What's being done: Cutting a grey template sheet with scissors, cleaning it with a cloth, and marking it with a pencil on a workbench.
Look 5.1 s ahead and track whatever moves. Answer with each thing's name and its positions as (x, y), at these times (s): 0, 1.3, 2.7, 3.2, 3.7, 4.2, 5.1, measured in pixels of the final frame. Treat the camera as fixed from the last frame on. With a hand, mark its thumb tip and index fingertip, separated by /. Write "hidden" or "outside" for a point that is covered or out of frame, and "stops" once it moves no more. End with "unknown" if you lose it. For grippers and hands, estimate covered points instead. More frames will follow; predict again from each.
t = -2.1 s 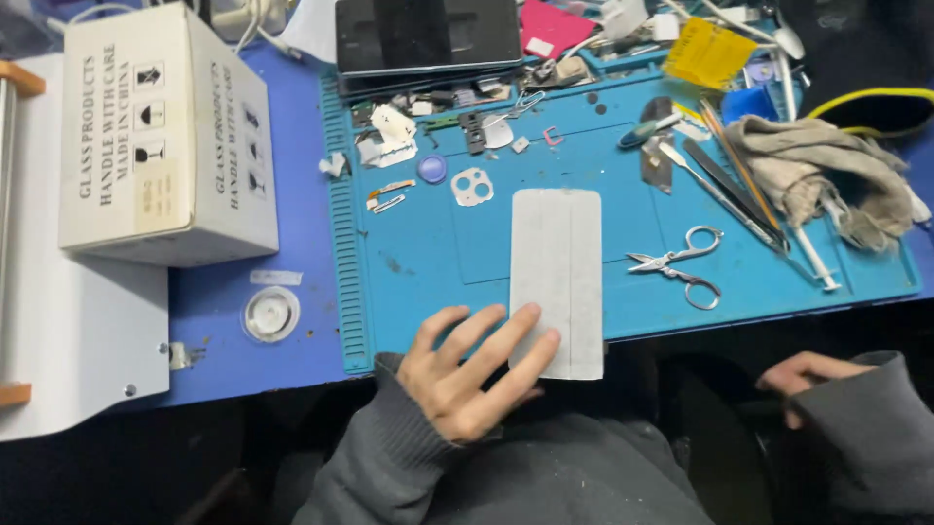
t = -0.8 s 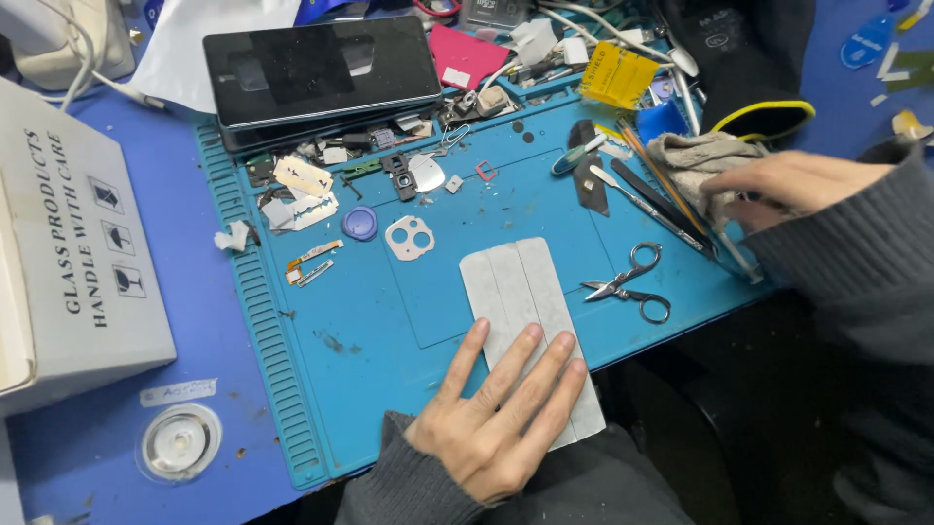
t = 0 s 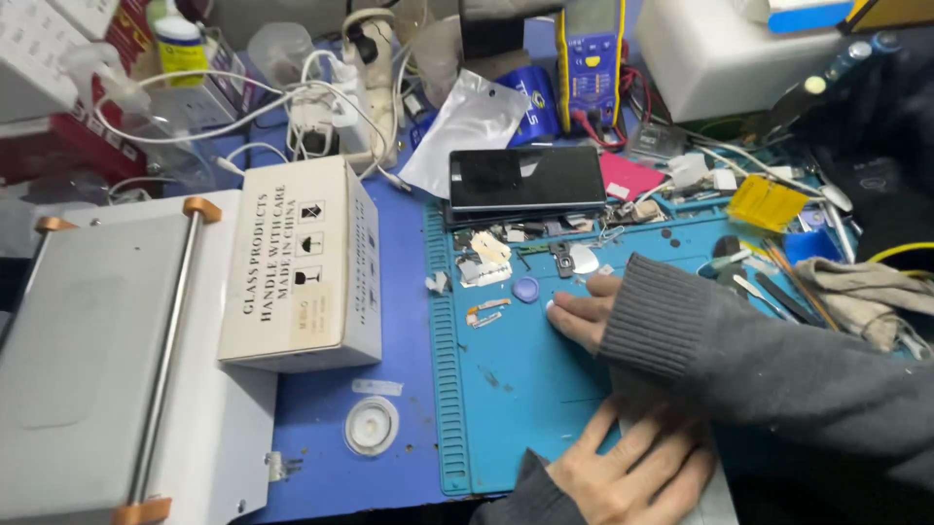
grey phone-shaped template sheet: (674, 452) (656, 390) (655, 392) (659, 388) (655, 390) stops
small white-backed camera lens cover: (556, 311) (663, 345) (658, 316) (663, 372) (650, 337) (634, 328) (615, 330)
left hand: (699, 458)/(714, 451) (676, 433)/(689, 416) (683, 434)/(685, 431) (674, 447)/(688, 435) (672, 442)/(678, 446) (670, 443)/(672, 450) (664, 456)/(664, 474)
right hand: (602, 354)/(553, 306) (716, 385)/(676, 360) (703, 365)/(669, 339) (708, 400)/(672, 378) (675, 368)/(653, 349) (667, 368)/(639, 349) (641, 367)/(627, 354)

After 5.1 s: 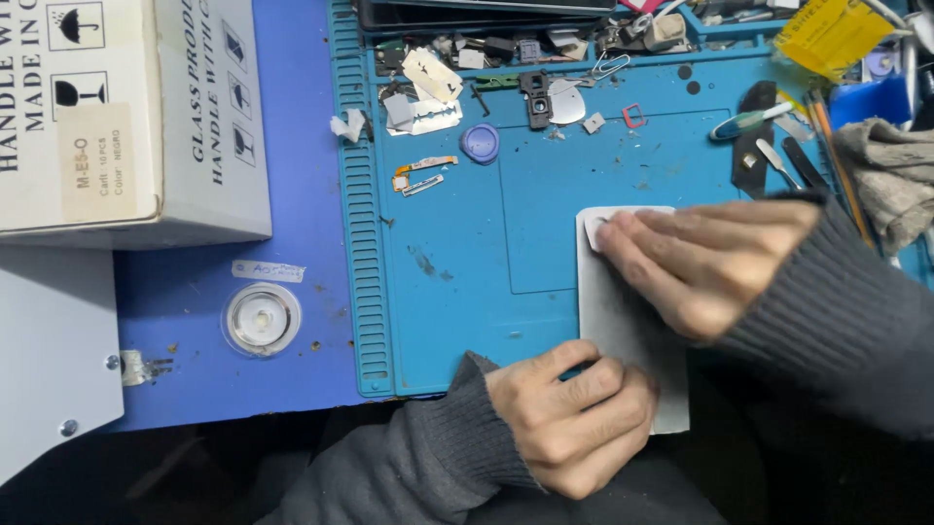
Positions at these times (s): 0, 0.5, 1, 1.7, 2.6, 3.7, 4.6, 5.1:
small white-backed camera lens cover: (604, 232) (596, 310) (594, 303) (592, 268) (635, 284) (671, 351) (680, 366) (666, 289)
left hand: (638, 411)/(624, 413) (637, 411)/(626, 418) (636, 412)/(624, 421) (642, 409)/(624, 427) (658, 398)/(634, 417) (676, 386)/(661, 394) (668, 373)/(655, 386) (650, 396)/(633, 410)
right hand: (623, 280)/(605, 259) (638, 328)/(601, 293) (634, 321)/(598, 277) (628, 311)/(604, 275) (674, 321)/(639, 288) (718, 375)/(671, 316) (725, 396)/(685, 334) (712, 322)/(668, 276)

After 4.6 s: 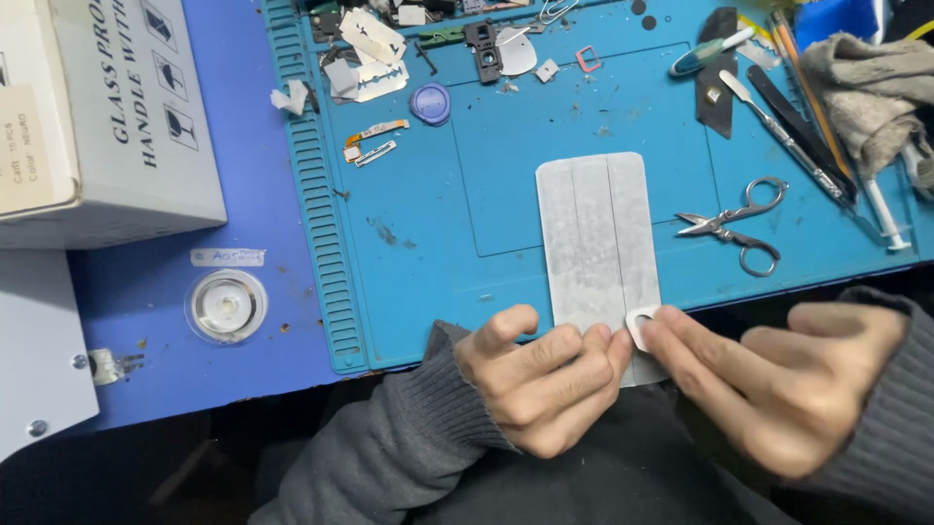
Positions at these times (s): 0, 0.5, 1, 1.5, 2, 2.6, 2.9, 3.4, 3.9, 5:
grey phone-shaped template sheet: (601, 271) (599, 268) (600, 267) (602, 267) (595, 274) (605, 275) (605, 273) (608, 267) (608, 277) (739, 310)
small white-backed camera lens cover: (645, 327) (630, 249) (568, 187) (559, 239) (559, 316) (597, 324) (613, 325) (623, 219) (626, 195) (855, 280)
left hand: (624, 332)/(615, 347) (601, 355)/(593, 372) (599, 371)/(583, 382) (595, 378)/(577, 396) (589, 377)/(564, 413) (599, 380)/(584, 392) (605, 382)/(595, 383) (604, 375)/(604, 370) (613, 363)/(598, 375) (658, 353)/(669, 295)
right hand: (689, 354)/(649, 294) (677, 280)/(632, 236) (610, 259)/(573, 219) (599, 279)/(568, 244) (607, 336)/(569, 273) (646, 335)/(599, 282) (662, 342)/(621, 289) (668, 256)/(628, 214) (667, 269)/(626, 220) (886, 279)/(833, 274)

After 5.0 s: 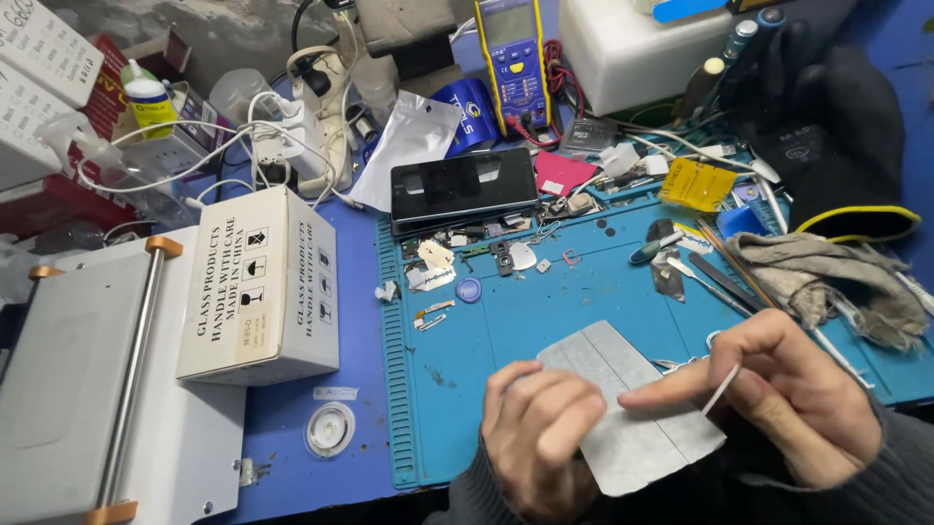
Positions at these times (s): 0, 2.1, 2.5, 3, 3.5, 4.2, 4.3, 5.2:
grey phone-shaped template sheet: (630, 408) hidden (576, 417) stops
small white-backed camera lens cover: (721, 389) (729, 353) (700, 361) (594, 417) (597, 441) (587, 361) (591, 360) (578, 362)
right hand: (731, 385)/(713, 388) (744, 342)/(732, 334) (717, 356)/(712, 346) (633, 458)/(597, 429) (639, 469)/(597, 436) (630, 409)/(587, 383) (630, 395)/(592, 376) (615, 404)/(578, 379)

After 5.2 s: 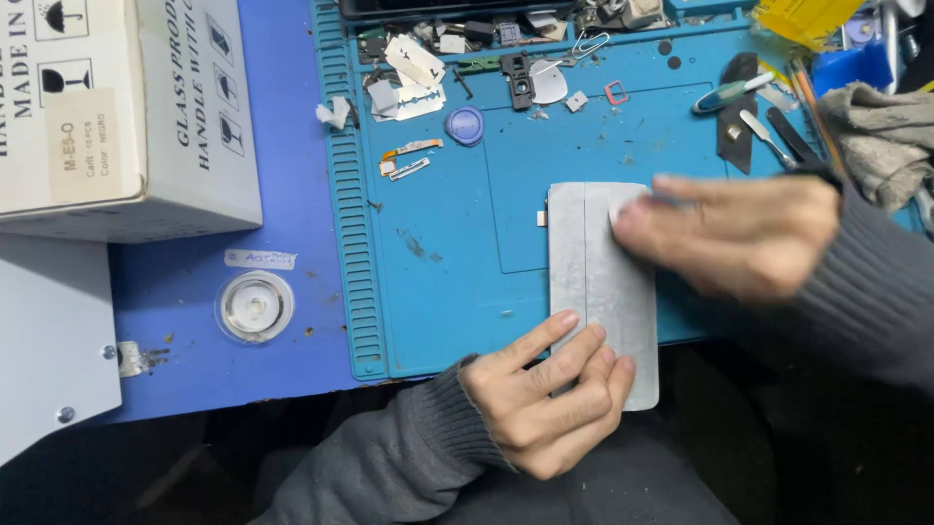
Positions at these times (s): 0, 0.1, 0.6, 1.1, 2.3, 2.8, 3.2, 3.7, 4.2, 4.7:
small white-backed camera lens cover: (623, 220) (619, 321) (615, 239) (594, 201) (565, 208) (556, 219) (570, 264) (591, 203) (609, 235) (629, 332)
left hand: (616, 381)/(627, 374) (613, 382)/(626, 372) (612, 389)/(624, 378) (608, 386)/(622, 378) (611, 386)/(616, 384) (608, 399)/(620, 380) (608, 393)/(618, 378) (613, 382)/(622, 372) stops
right hand: (662, 281)/(616, 243) (672, 373)/(614, 309) (647, 291)/(608, 252) (622, 259)/(587, 232) (592, 254)/(556, 234) (594, 291)/(552, 257) (601, 289)/(567, 266) (613, 268)/(581, 239) (655, 334)/(604, 275) (671, 375)/(625, 313)

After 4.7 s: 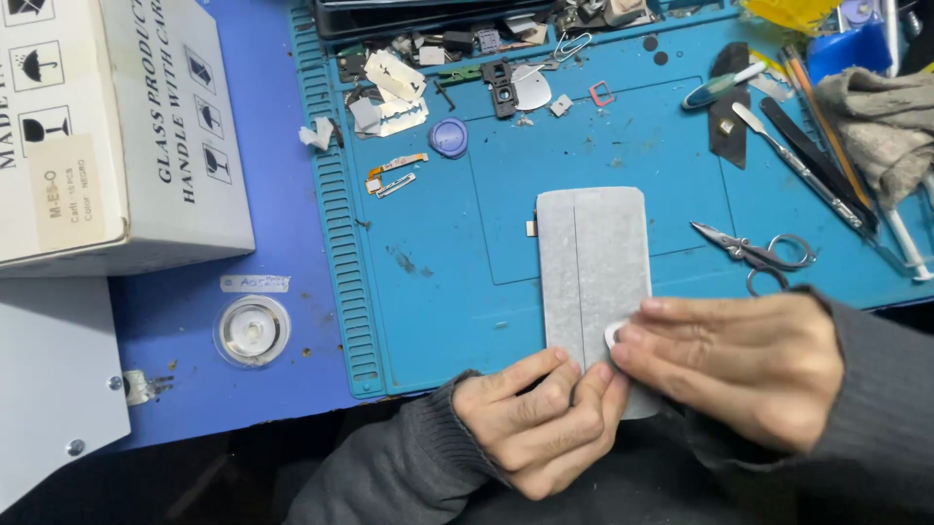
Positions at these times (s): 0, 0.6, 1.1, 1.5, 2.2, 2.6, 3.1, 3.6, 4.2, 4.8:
grey phone-shaped template sheet: (597, 302) (600, 310) (599, 313) (598, 330) (597, 314) (600, 313) (596, 319) (609, 323) (536, 311) (580, 277)
small white-backed camera lens cover: (622, 340) (637, 286) (636, 376) (626, 345) (638, 282) (612, 334) (557, 356) (643, 225) outside outside
left hand: (607, 396)/(621, 382) (619, 410)/(629, 398) (581, 392)/(605, 391) (605, 411)/(614, 406) (615, 407)/(623, 393) (614, 400)/(621, 393) (610, 416)/(621, 396) (636, 412)/(635, 401) (524, 400)/(541, 376) (556, 329)/(571, 295)
right hand: (665, 383)/(617, 320) (683, 318)/(631, 286) (654, 346)/(619, 269) (643, 378)/(612, 335) (686, 330)/(631, 297) (660, 344)/(601, 301) (596, 361)/(552, 322) (671, 245)/(635, 210) outside (803, 151)/(838, 167)

